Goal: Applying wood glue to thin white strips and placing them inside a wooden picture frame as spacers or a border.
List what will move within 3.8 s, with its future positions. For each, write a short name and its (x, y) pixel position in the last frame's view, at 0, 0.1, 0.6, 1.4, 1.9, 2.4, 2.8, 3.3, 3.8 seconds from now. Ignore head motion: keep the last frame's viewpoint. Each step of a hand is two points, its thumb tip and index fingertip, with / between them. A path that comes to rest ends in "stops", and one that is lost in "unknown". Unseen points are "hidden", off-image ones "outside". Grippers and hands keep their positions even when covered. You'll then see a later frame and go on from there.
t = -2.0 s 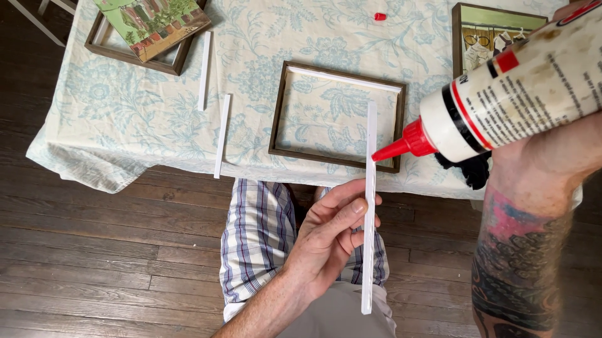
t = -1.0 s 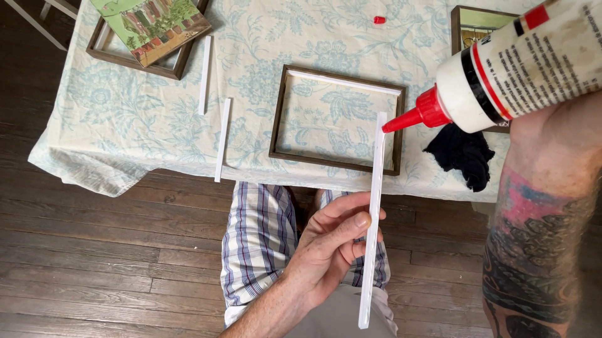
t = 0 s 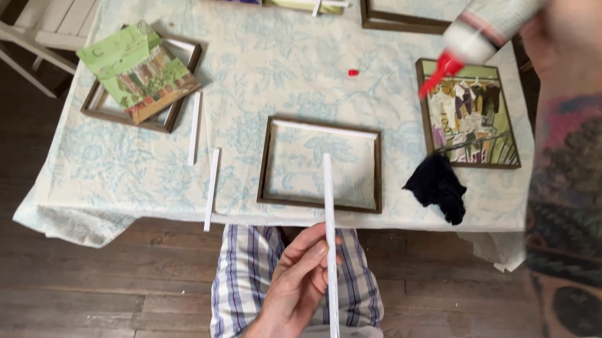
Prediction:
white glue bottle with red nozzle: (499, 17) (467, 36) (415, 49) (403, 56) stops
long thin white strip: (331, 249) (327, 245) (314, 233) (328, 256) (343, 269) stops
left hand: (323, 247)/(331, 224) (318, 243)/(324, 220) (308, 228)/(310, 210) (319, 265)/(328, 243) (333, 285)/(341, 266) (331, 288)/(339, 269) stops
right hand: (528, 32)/(557, 17) (431, 39)/(456, 13) (404, 75)/(399, 63) (390, 185)/(372, 171) (388, 200)/(368, 189) (398, 193)/(377, 183) (386, 212)/(366, 203) (402, 201)/(378, 190) (391, 229)/(366, 218)

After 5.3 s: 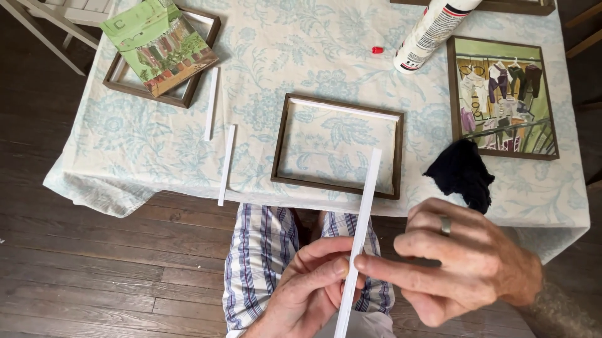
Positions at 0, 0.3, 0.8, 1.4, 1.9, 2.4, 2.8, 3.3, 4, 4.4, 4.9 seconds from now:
right hand: (411, 277)/(364, 261) (411, 273)/(365, 258) (421, 236)/(383, 226) (433, 175)/(396, 166) (443, 161)/(405, 155) (421, 190)/(387, 186) (427, 224)/(384, 212) (403, 261)/(361, 237) (403, 256)/(363, 249) (407, 273)/(364, 272) (414, 258)/(367, 248)

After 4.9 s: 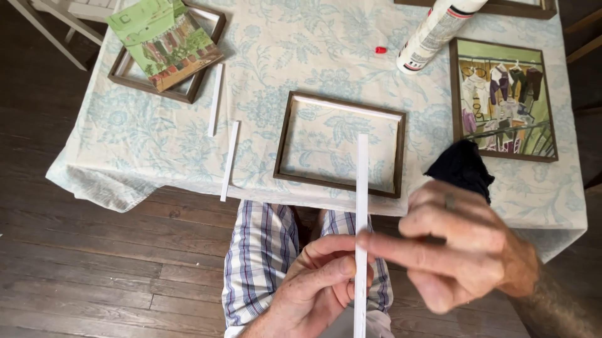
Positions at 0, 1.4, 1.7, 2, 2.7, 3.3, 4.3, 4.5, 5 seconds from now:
long thin white strip: (361, 244) (363, 240) (363, 241) (361, 238) (348, 228) (345, 223) (341, 216) stops
left hand: (353, 264)/(361, 240) (352, 258)/(361, 235) (353, 260)/(361, 237) (351, 258)/(361, 233) (338, 230)/(343, 204) (335, 226)/(341, 202) (333, 219)/(337, 197) stops
right hand: (417, 252)/(370, 242) (384, 322)/(368, 303) (386, 319)/(369, 300) (381, 320)/(366, 301) (403, 293)/(365, 284) (384, 335)/(357, 310) outside/(349, 336) (391, 308)/(354, 305) outside/(350, 336)

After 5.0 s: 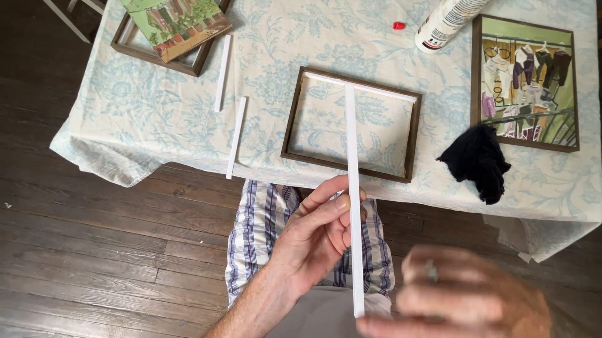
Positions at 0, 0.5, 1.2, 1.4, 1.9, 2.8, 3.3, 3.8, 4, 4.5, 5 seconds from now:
long thin white strip: (355, 200) (359, 205) (365, 215) (366, 217) (360, 209) (365, 216) (371, 222) (377, 231) (375, 235) (370, 238) (370, 240)
left hand: (344, 204)/(350, 180) (349, 211)/(356, 186) (355, 222)/(363, 194) (356, 224)/(363, 198) (350, 214)/(358, 188) (355, 222)/(364, 196) (360, 235)/(368, 209) (365, 256)/(376, 236) (362, 259)/(372, 239) (360, 267)/(367, 247) (356, 271)/(362, 246)
right hand: outside/(362, 322) (400, 297)/(366, 290) (424, 274)/(376, 265) (423, 240)/(377, 227) outside/(414, 328) (405, 316)/(367, 289) (447, 251)/(395, 239) (464, 254)/(406, 223) (446, 256)/(396, 243) (454, 265)/(394, 236) (449, 235)/(409, 169)

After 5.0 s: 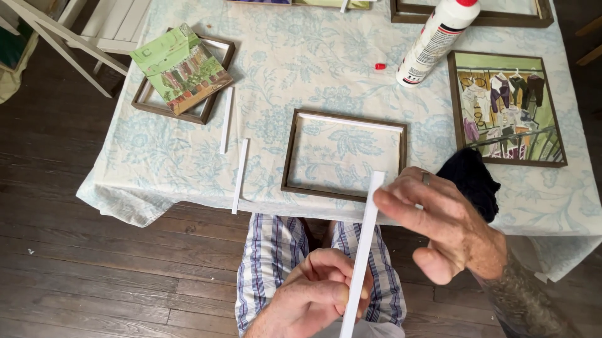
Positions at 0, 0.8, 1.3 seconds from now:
long thin white strip: (360, 266) (363, 258) (353, 251)
left hand: (349, 296)/(353, 272) (353, 281)/(359, 264) (346, 273)/(353, 254)
right hand: (421, 256)/(382, 199) (406, 258)/(381, 189) (411, 271)/(381, 216)

